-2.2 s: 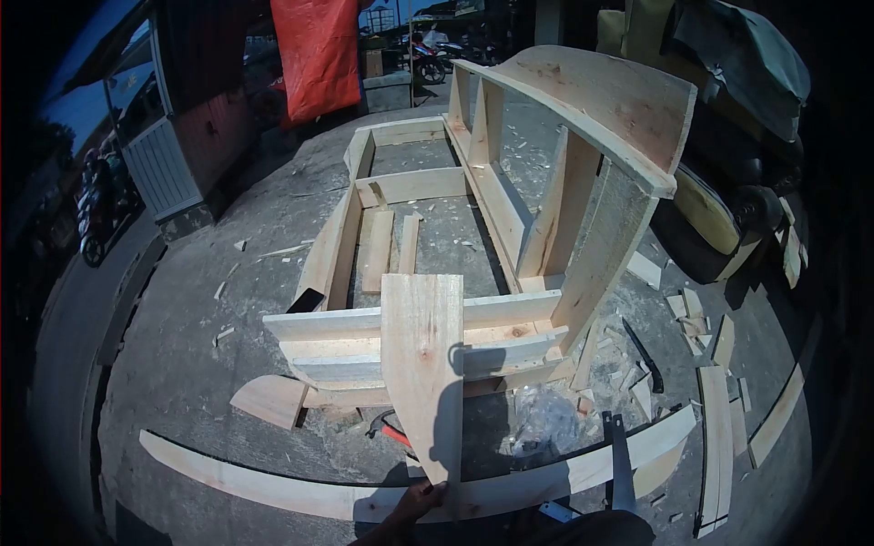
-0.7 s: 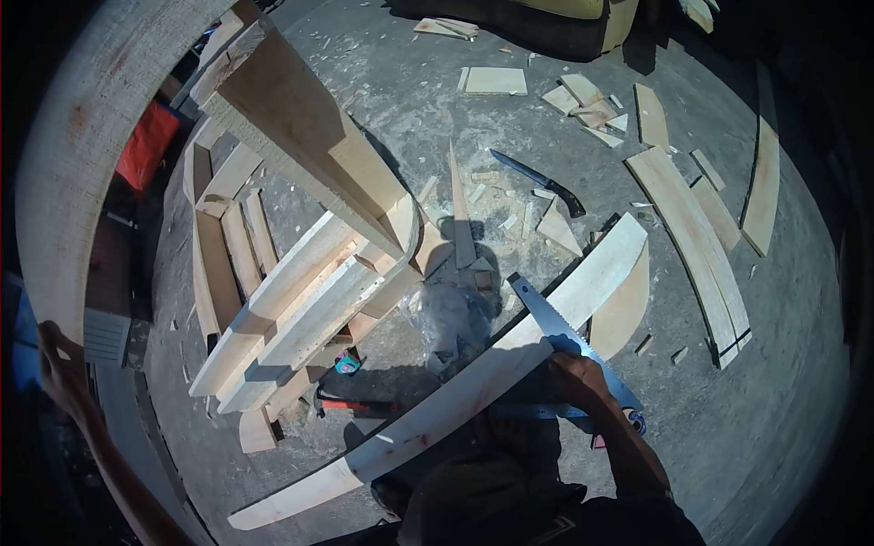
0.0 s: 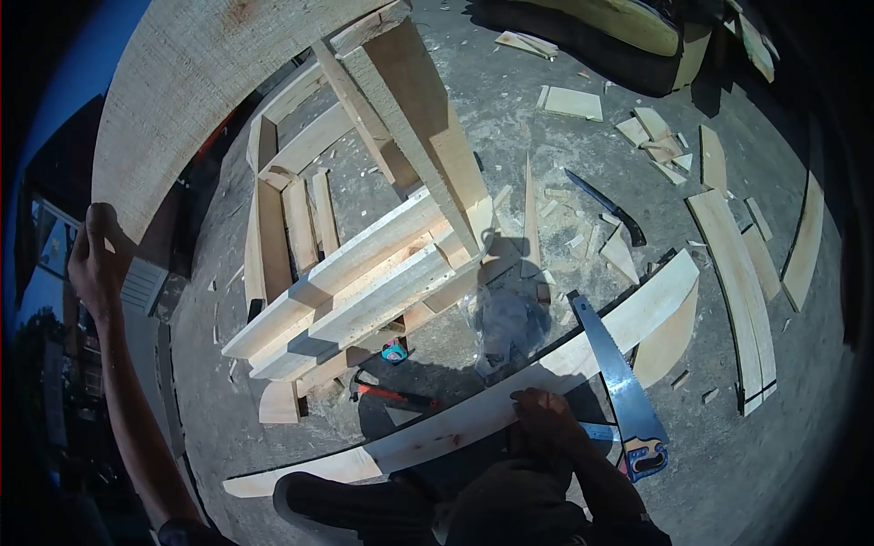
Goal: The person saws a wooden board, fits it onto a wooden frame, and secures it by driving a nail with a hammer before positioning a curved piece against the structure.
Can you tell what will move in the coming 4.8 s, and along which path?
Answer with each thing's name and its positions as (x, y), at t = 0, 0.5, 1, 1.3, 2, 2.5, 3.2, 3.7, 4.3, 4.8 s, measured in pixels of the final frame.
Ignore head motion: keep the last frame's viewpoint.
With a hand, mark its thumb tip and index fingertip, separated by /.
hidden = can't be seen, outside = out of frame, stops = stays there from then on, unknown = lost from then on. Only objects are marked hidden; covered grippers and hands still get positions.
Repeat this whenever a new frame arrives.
wide tapered wooden board: (198, 75) (266, 43) (258, 51) (259, 51) (249, 61) (290, 245) (125, 232) (102, 409) (149, 384) (197, 338)
long curved wooden plank: (485, 414) (485, 414) (485, 414) (485, 414) (485, 414) (485, 414) (485, 414) (431, 440) (438, 470) (417, 474)
left hand: (93, 207)/(99, 207) (108, 210)/(115, 242) (115, 226)/(120, 257) (113, 224)/(118, 256) (113, 225)/(117, 261) (210, 346)/(218, 369) (128, 376)/(148, 362) (184, 495)/(197, 479) (198, 490)/(206, 482) (199, 476)/(223, 471)
right hand: (519, 405)/(516, 392) (509, 414)/(509, 405) (511, 421)/(512, 409) (514, 416)/(518, 408) (518, 406)/(521, 400) (635, 419)/(636, 410) (538, 389)/(539, 373) (460, 414)/(467, 396) (475, 471)/(484, 462) (470, 432)/(476, 423)

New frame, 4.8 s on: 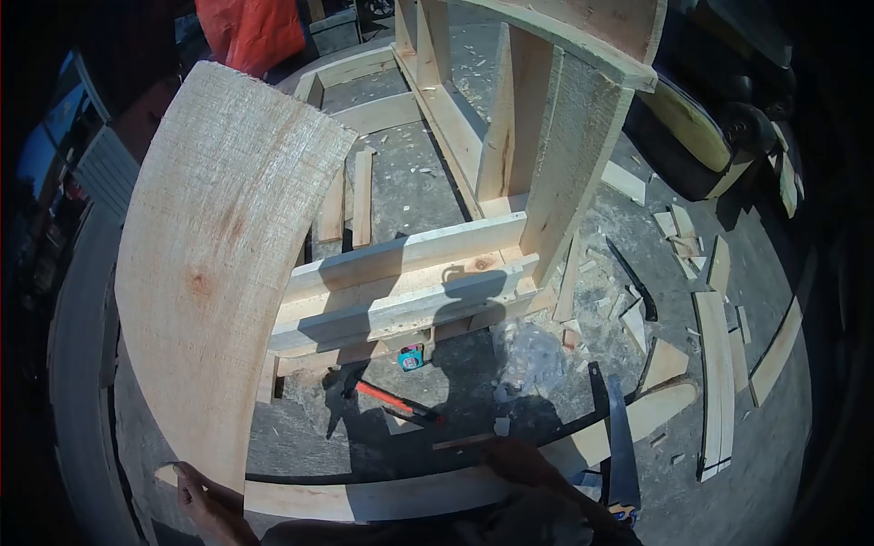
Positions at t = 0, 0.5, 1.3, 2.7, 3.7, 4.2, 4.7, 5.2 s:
wide tapered wooden board: (212, 273) (248, 247) (418, 112) (430, 145) (414, 158) (410, 158) (406, 160) (403, 163)
long curved wooden plank: (444, 491) (533, 472) (167, 533) stops
left hand: (169, 458)/(196, 453) (170, 425)/(192, 430) (161, 220)/(163, 251) (226, 238)/(215, 254) (229, 229)/(211, 250) stops
right hand: (484, 455)/(487, 447) (489, 460)/(487, 453) (519, 461)/(521, 455) (585, 134)/(580, 126) (585, 143)/(580, 140) (586, 142)/(578, 139) (587, 142)/(577, 142) (586, 142)/(577, 133)

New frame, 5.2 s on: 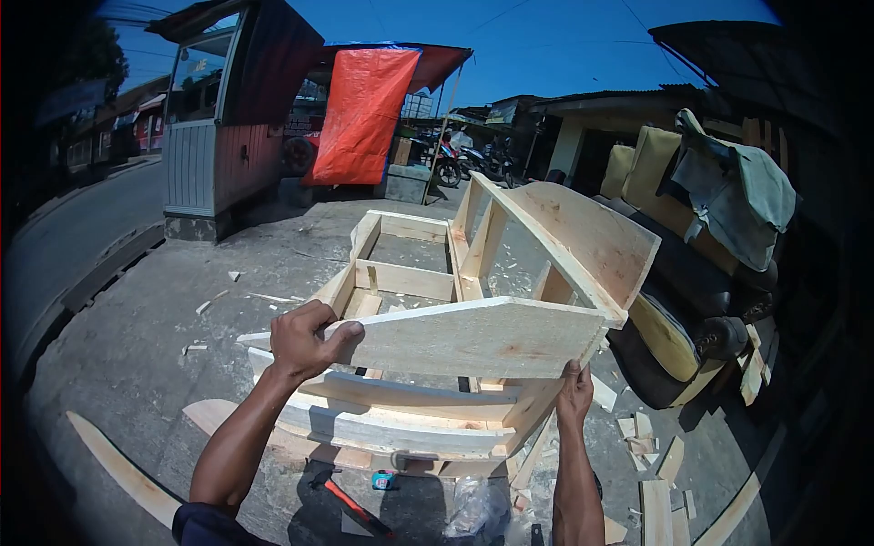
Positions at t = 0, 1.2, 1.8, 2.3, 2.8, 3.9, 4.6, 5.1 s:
wide tapered wooden board: (471, 340) (488, 338) (493, 336) (492, 342) (489, 341) (477, 341) (538, 350) (546, 363)
left hand: (363, 325)/(331, 327) (357, 320)/(330, 323) (348, 322)/(327, 324) (341, 320)/(324, 325) (346, 321)/(326, 326) (353, 323)/(329, 328) (522, 306)/(512, 279) (592, 346)/(571, 308)
right hand: (573, 355)/(569, 348) (573, 356)/(572, 349) (574, 358)/(575, 346) (570, 366)/(574, 350) (570, 365)/(574, 350) (601, 334)/(606, 292) (598, 333)/(587, 316) (634, 373)/(647, 342)

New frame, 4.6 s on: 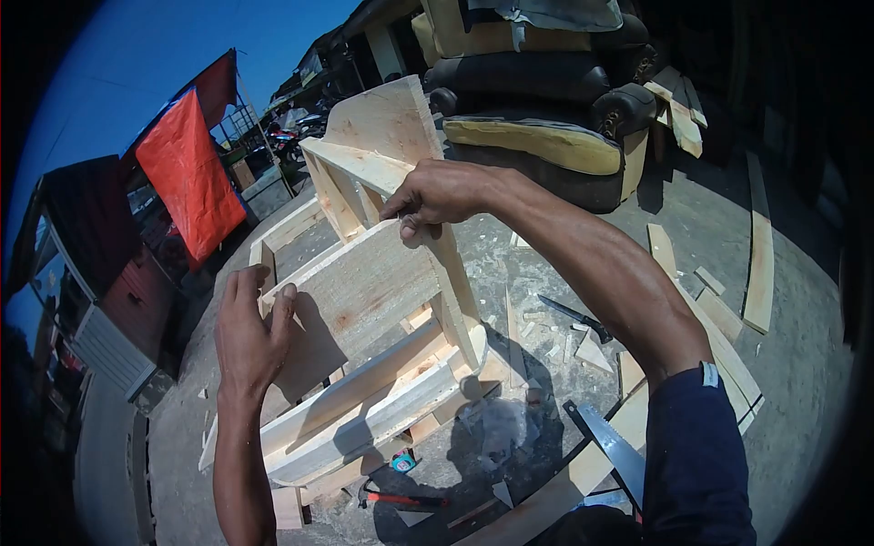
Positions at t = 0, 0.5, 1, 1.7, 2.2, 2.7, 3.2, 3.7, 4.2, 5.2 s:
wide tapered wooden board: (348, 303) (377, 301) (389, 300) (365, 305) (400, 284) (396, 295) (406, 286) (408, 280) (408, 277) (401, 287)
hand saw: (621, 457) (621, 457) (620, 421) (648, 401) stops
left hand: (287, 286)/(265, 269) (425, 241)/(372, 224) (411, 232)/(372, 214) (383, 237)/(339, 210) (420, 238)/(384, 228) (418, 234)/(380, 216) (424, 237)/(389, 220) (424, 242)/(381, 229) (423, 244)/(382, 232) (419, 240)/(376, 225)
right hand: (408, 230)/(390, 219) (482, 241)/(463, 199) (620, 425)/(623, 403) (525, 447)/(525, 446) (542, 466)/(543, 460) (543, 456)/(542, 453) (511, 366)/(502, 360) (461, 261)/(455, 264) (452, 268)/(446, 274) (423, 504)/(422, 492)

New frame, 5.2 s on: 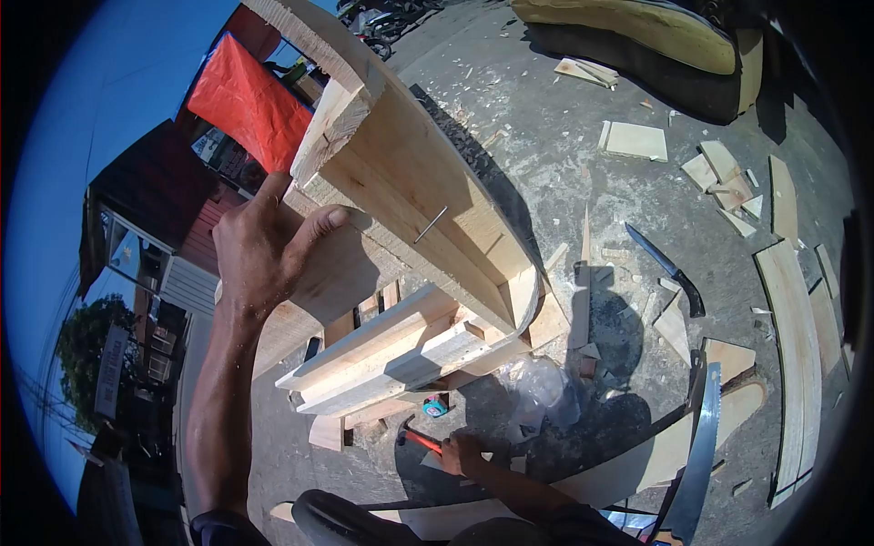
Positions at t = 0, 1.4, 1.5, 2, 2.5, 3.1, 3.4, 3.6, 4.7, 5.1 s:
wide tapered wooden board: (325, 284) (322, 282) (325, 280) (326, 274) (319, 275) (329, 272) (332, 274) (330, 274) (335, 269) (327, 278)
orange-handled claw hammer: (432, 445) (636, 310) (641, 317) (642, 294) stops
steel nail: (430, 225) hidden hidden hidden hidden (541, 248) (447, 236) (451, 236) (439, 242) (433, 241)
left hand: (343, 210)/(295, 194) (337, 209)/(300, 190) (338, 210)/(296, 199) (345, 219)/(293, 217) (347, 219)/(293, 214) (349, 217)/(294, 219) (346, 216)/(293, 218) (344, 218)/(290, 222) (346, 220)/(290, 224) (349, 215)/(294, 216)
right hand: (442, 455)/(447, 441) (638, 345)/(641, 337) (640, 352)/(645, 344) (562, 250)/(566, 250) (573, 264)/(577, 261) (541, 248)/(536, 244) (443, 234)/(439, 210) (446, 220)/(435, 199) (434, 236)/(433, 234) (587, 287)/(609, 267)

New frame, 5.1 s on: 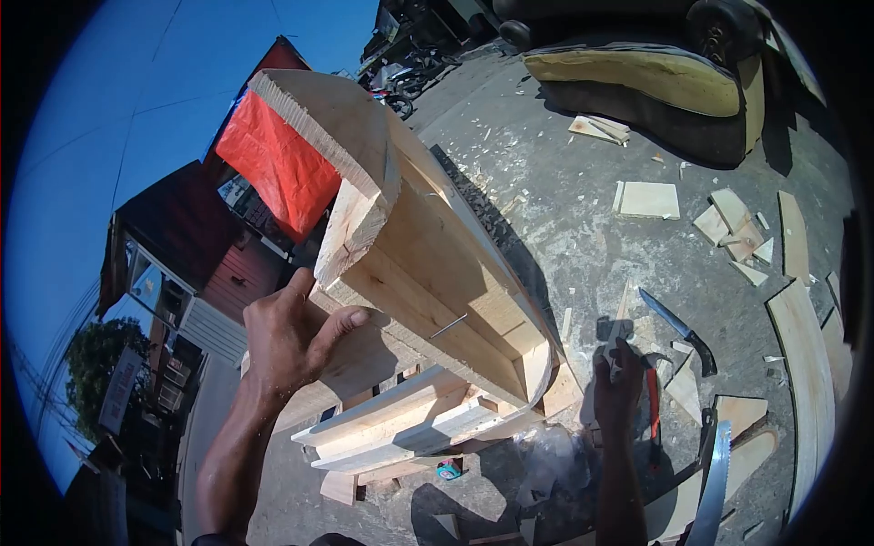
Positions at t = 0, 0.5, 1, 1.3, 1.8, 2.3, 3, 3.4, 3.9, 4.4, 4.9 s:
orange-handled claw hammer: (653, 399) (648, 401) (550, 333) (572, 332) (550, 344) (546, 351) (507, 372) (622, 349) (620, 342) (546, 344) (487, 390)
right hand: (597, 361)/(619, 340) (644, 408)/(647, 401) (567, 368)/(559, 345) (580, 371)/(574, 343) (562, 377)/(554, 351) (569, 383)/(562, 353) (539, 402)/(541, 365) (587, 380)/(583, 352) (577, 374)/(579, 347) (567, 377)/(566, 349) (511, 420)/(506, 391)

